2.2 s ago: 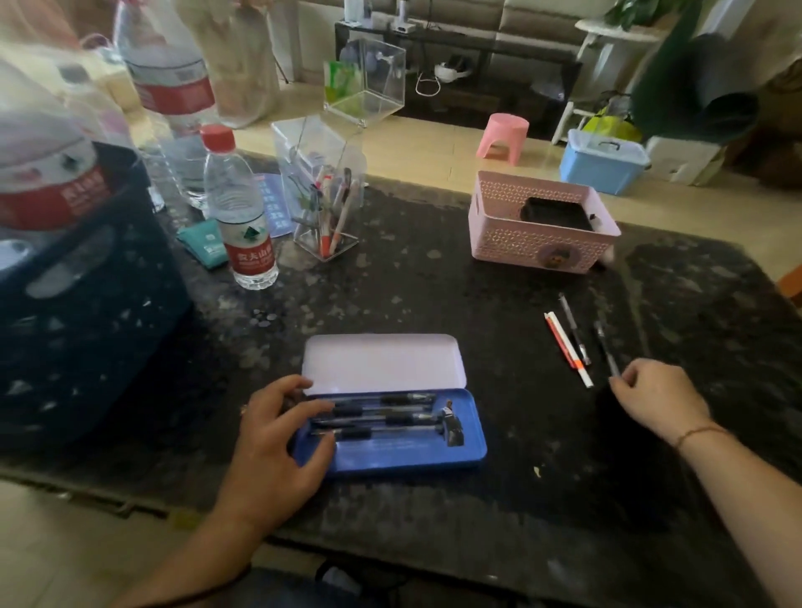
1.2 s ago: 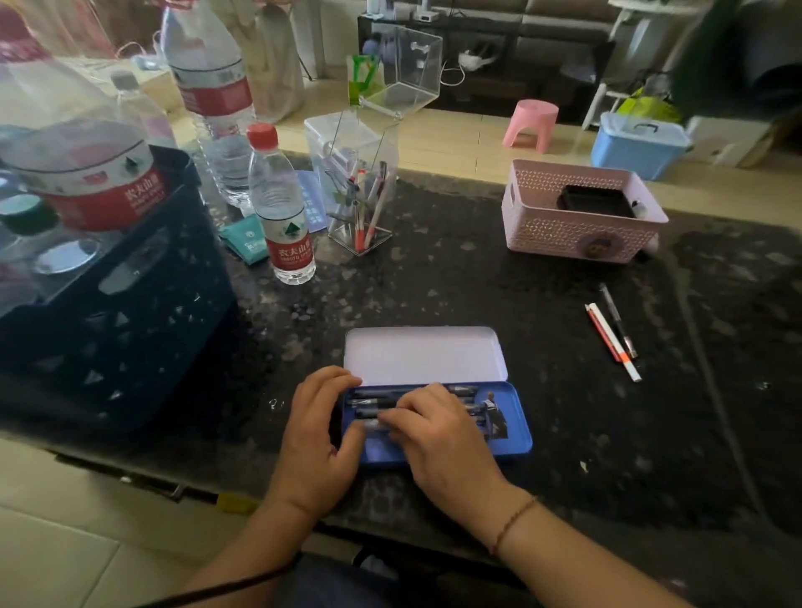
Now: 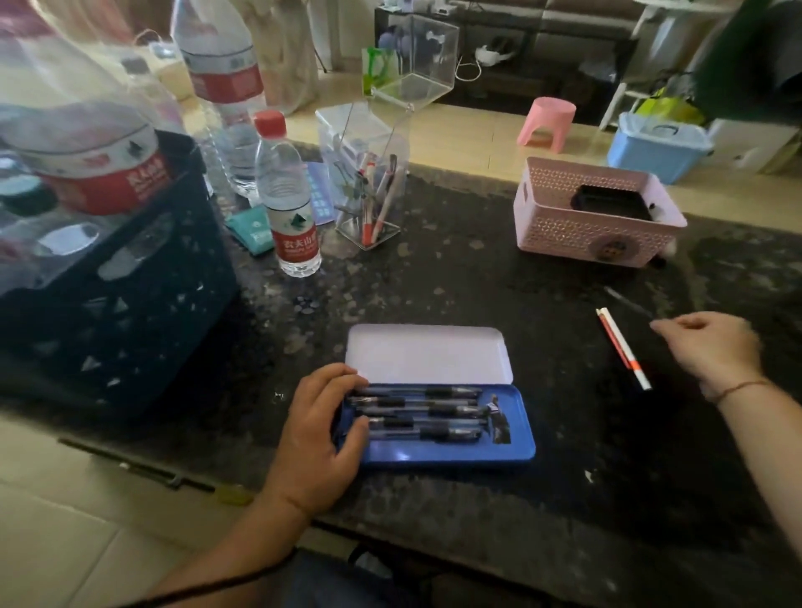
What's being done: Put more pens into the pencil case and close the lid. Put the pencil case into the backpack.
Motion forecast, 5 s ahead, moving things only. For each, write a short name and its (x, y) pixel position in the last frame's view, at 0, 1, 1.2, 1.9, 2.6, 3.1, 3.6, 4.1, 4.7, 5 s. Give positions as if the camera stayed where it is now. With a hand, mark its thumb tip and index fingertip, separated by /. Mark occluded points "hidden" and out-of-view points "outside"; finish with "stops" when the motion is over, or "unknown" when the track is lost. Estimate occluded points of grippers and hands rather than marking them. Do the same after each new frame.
black gel pen: (642, 310) (402, 433) (415, 445) (415, 445) (415, 445) (415, 445) (415, 445) (415, 445) hidden hidden
white pen with orange band: (627, 349) (627, 349) (627, 349) (480, 422) (411, 457) (411, 457) (411, 457) (411, 457) hidden hidden
short red pencil: (613, 338) (613, 338) (613, 338) (613, 338) (613, 338) (605, 331) (401, 441) (415, 447) hidden hidden
left hand: (365, 416)/(365, 382) (362, 424)/(366, 381) (379, 433)/(376, 381) (355, 419)/(370, 379) (379, 428)/(373, 379) (365, 416)/(365, 371) (362, 394)/(347, 356) (338, 383)/(328, 340) (383, 416)/(365, 371) (413, 437)/(375, 357)
right hand: (644, 320)/(659, 330) (391, 433)/(382, 419) (588, 355)/(594, 335) (536, 435)/(525, 431) (493, 457)/(484, 427) (619, 348)/(622, 331) (432, 449)/(424, 422) (540, 344)/(532, 338) (512, 434)/(521, 408) (507, 429)/(537, 391)

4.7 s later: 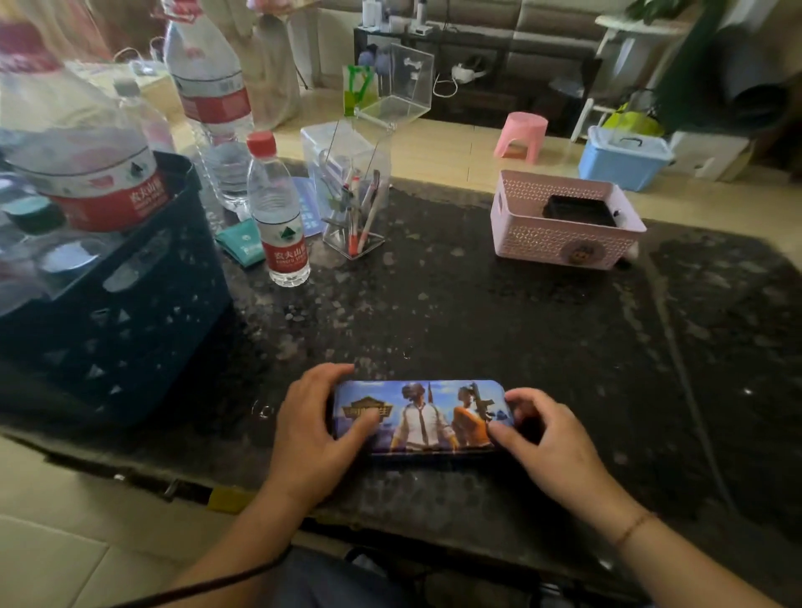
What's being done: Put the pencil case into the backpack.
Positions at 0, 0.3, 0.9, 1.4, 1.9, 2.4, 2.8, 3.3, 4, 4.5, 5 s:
blue tin pencil case with printed lid: (422, 417) (428, 417) (464, 360) (776, 72) hidden hidden hidden hidden hidden hidden hidden
left hand: (373, 411)/(355, 371) (401, 431)/(364, 358) (428, 367)/(393, 330) (760, 28)/(641, 20) unknown
right hand: (492, 425)/(500, 400) (488, 420)/(515, 385) (516, 372)/(531, 363) outside unknown

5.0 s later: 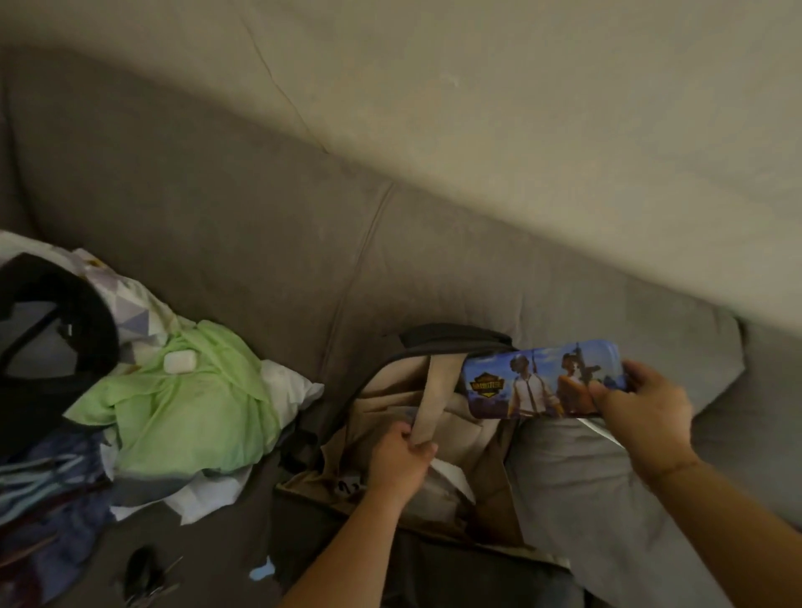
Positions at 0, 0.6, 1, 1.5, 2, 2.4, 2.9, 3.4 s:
blue tin pencil case with printed lid: (545, 381) (542, 388) (519, 391) (473, 412) (451, 423) hidden hidden hidden
dark backpack with tan lining: (424, 474) (431, 468) (444, 474) (444, 476) (443, 478) (429, 472) (417, 469) (417, 471)
left hand: (438, 443)/(422, 432) (427, 429)/(434, 447) (420, 313)/(430, 324) (432, 296)/(439, 309) (434, 319)/(444, 329) (416, 451)/(421, 424) (412, 442)/(413, 429) (406, 420)/(405, 429)
right hand: (592, 386)/(600, 369) (580, 388)/(596, 365) (559, 408)/(563, 370) (490, 434)/(491, 391) (477, 459)/(470, 426) (438, 469)/(440, 471) (416, 447)/(427, 463) (422, 466)/(410, 437)

